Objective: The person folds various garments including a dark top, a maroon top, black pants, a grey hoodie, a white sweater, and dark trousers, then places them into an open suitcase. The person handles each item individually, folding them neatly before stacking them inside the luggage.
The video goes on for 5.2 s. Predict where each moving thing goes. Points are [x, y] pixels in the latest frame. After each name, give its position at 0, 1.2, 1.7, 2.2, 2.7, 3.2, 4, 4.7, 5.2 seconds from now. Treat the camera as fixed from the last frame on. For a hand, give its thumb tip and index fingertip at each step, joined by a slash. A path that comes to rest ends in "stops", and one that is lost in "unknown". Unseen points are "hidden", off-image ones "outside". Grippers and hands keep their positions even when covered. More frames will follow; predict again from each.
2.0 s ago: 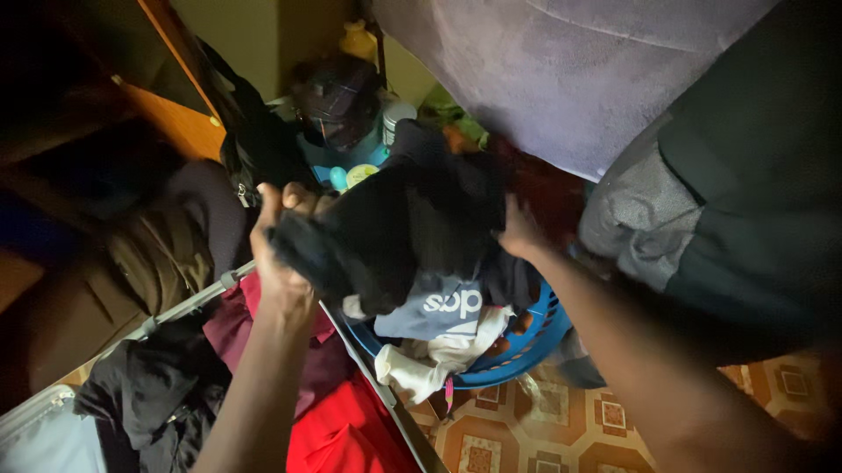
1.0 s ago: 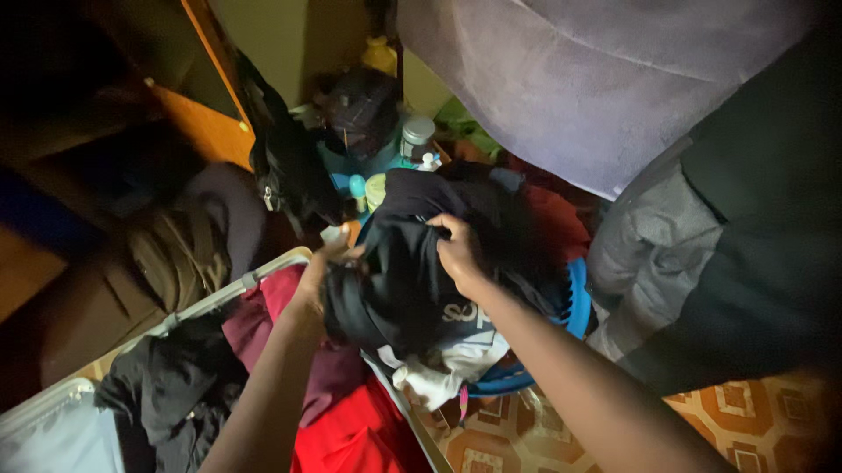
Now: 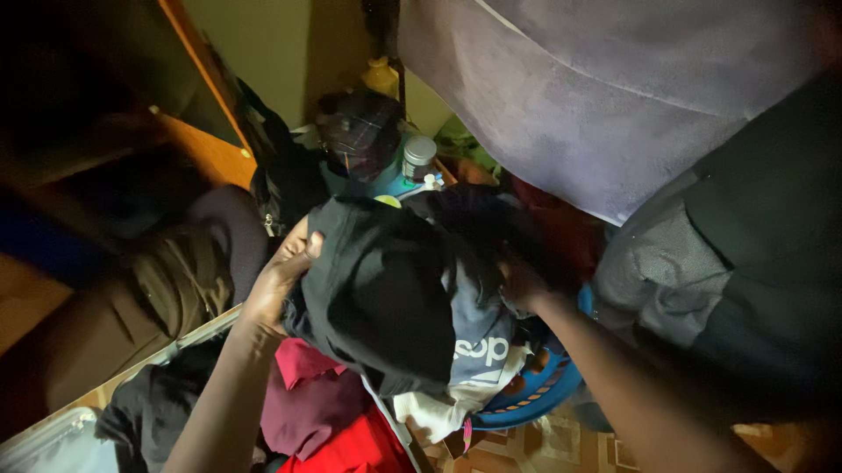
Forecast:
black pants: [375, 292] outside [238, 457] outside outside outside outside outside hidden
left hand: [328, 239]/[348, 216] outside [129, 454]/[164, 438] outside outside outside outside outside unknown
right hand: [496, 259]/[499, 255] [195, 373]/[211, 375] [300, 470]/[287, 439] [258, 398]/[236, 391] outside [340, 440]/[326, 440] [318, 418]/[295, 421] [234, 327]/[219, 301] unknown

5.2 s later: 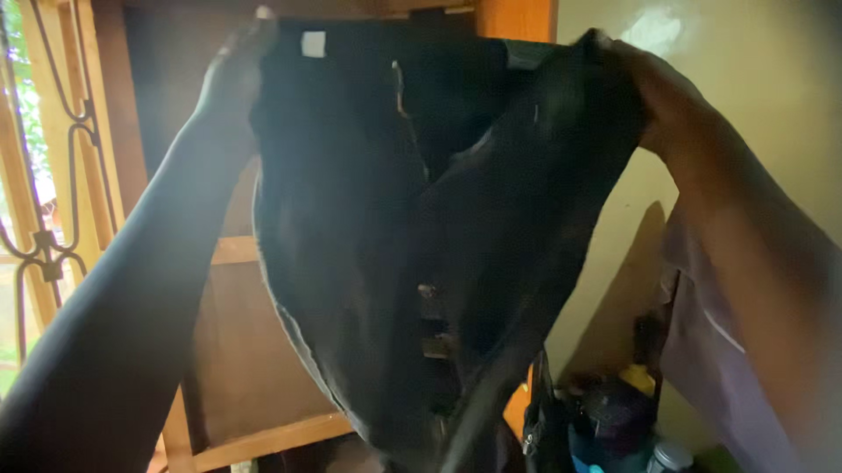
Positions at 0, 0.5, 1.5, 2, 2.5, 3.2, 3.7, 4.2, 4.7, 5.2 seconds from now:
black pants: [428, 223] [443, 329] [421, 254] [410, 214] [388, 225] [432, 310] [439, 443] [427, 376] [401, 391] [410, 368]
left hand: [322, 194]/[327, 201] [353, 187]/[356, 197] [368, 41]/[365, 27] [320, 4]/outside unknown
right hand: [586, 97]/[589, 96] [530, 201]/[543, 209] [506, 266]/[491, 265] [487, 94]/[501, 114] [473, 196]/[494, 207] [538, 259]/[507, 274] [487, 351]/[484, 348] [460, 297]/[459, 297] [439, 286]/[437, 282] [444, 308]/[457, 298]

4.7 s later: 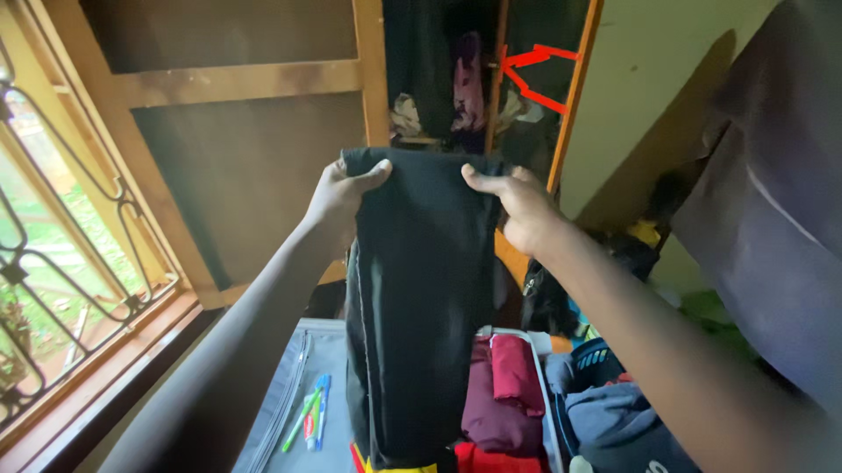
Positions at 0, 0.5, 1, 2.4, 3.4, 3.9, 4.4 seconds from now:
black pants: [418, 296] [427, 269] [442, 281] [454, 433] [457, 460] [461, 456] [460, 371]
left hand: [386, 165]/[385, 168] [397, 190]/[388, 183] [378, 181]/[382, 175] outside/[402, 460] [420, 397]/[416, 394] [428, 402]/[430, 388] [421, 346]/[405, 330]
right hand: [463, 173]/[460, 167] [468, 199]/[484, 187] [504, 189]/[508, 176] outside/[503, 462] [477, 393]/[498, 388] [488, 404]/[486, 355] [493, 356]/[484, 323]

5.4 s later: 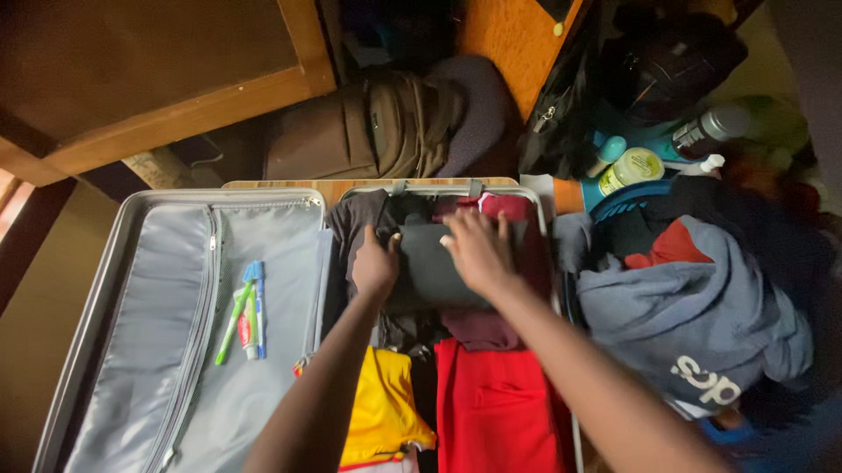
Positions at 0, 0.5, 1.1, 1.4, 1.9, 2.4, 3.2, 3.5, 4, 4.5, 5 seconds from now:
black pants: [445, 265] [443, 262] [451, 270] [448, 266] [460, 284] [393, 245] [394, 269] [390, 269] [392, 259] stops
left hand: [398, 236]/[374, 232] [395, 244]/[379, 236] [388, 249]/[382, 238] [386, 247]/[381, 236] [377, 257]/[395, 264] [364, 236]/[370, 233] [363, 253]/[354, 254] [352, 240]/[347, 251] [373, 238]/[361, 201] [361, 234]/[350, 212] [368, 261]/[350, 231]
right hand: [449, 240]/[452, 217] [438, 243]/[445, 225] [477, 286]/[483, 294] [470, 276]/[463, 287] [504, 279]/[490, 272] [418, 216]/[412, 228] [357, 205]/[373, 190] [352, 198]/[368, 193] [390, 214]/[393, 187] [390, 234]/[406, 197] [392, 284]/[402, 238]

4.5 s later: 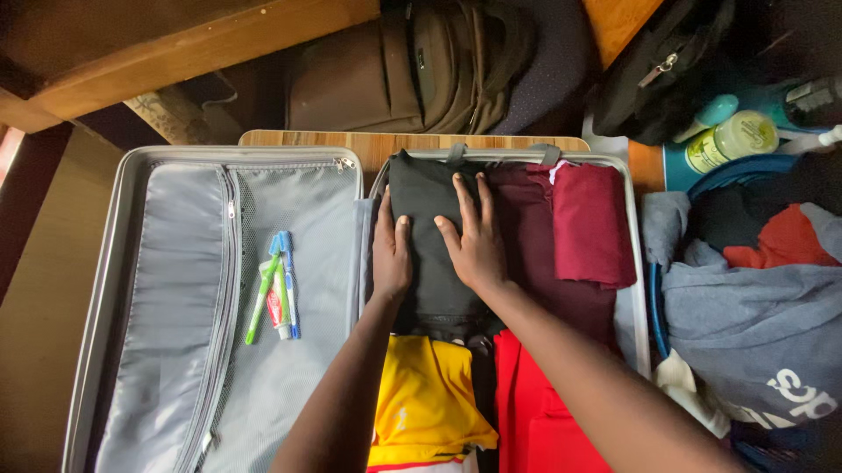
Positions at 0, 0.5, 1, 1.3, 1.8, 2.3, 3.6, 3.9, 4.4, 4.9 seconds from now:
black pants: [437, 244] [438, 245] [427, 242] [426, 265] stops
grey Adidas hoodie: [753, 328] [753, 328] [753, 328] [753, 328] [753, 328] [756, 353] [686, 459] [486, 448] [481, 354] [512, 332]
left hand: [403, 218]/[389, 188] [408, 249]/[389, 212] [455, 272]/[437, 224] [460, 281]/[440, 228] [723, 362]/[725, 333] [762, 380]/[749, 361] unknown
right hand: [438, 220]/[461, 176] [439, 283]/[455, 231] [469, 340]/[466, 279] [487, 347]/[480, 297] outside [813, 396]/outside outside unknown

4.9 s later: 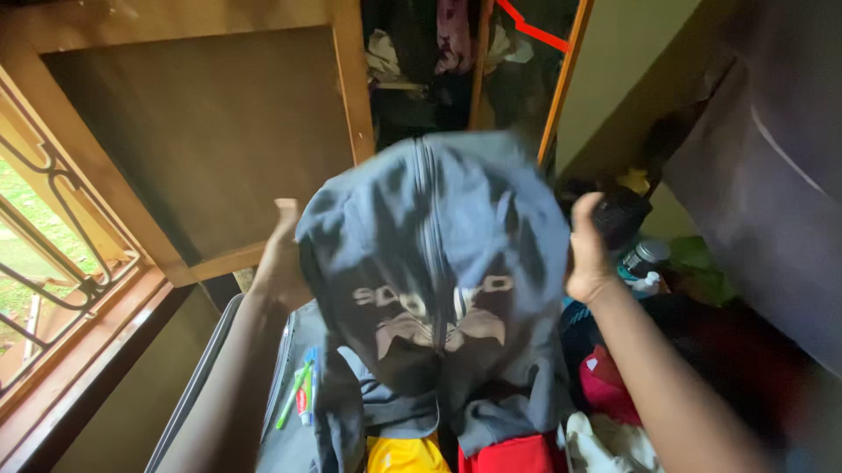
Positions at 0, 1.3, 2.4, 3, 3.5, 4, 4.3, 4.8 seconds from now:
grey Adidas hoodie: [432, 282] [413, 124] [447, 399] [450, 328] [448, 308] [448, 316] [442, 302] [447, 324]
left hand: [282, 204]/[342, 214] outside outside [341, 310]/[349, 316] [368, 279]/[353, 271] [362, 343]/[363, 352] [351, 326]/[355, 318] [343, 363]/[351, 345]
right hand: [585, 197]/[525, 206] outside outside [560, 305]/[557, 308] [528, 268]/[534, 261] [537, 351]/[549, 360] [547, 355]/[541, 342] [568, 373]/[563, 368]

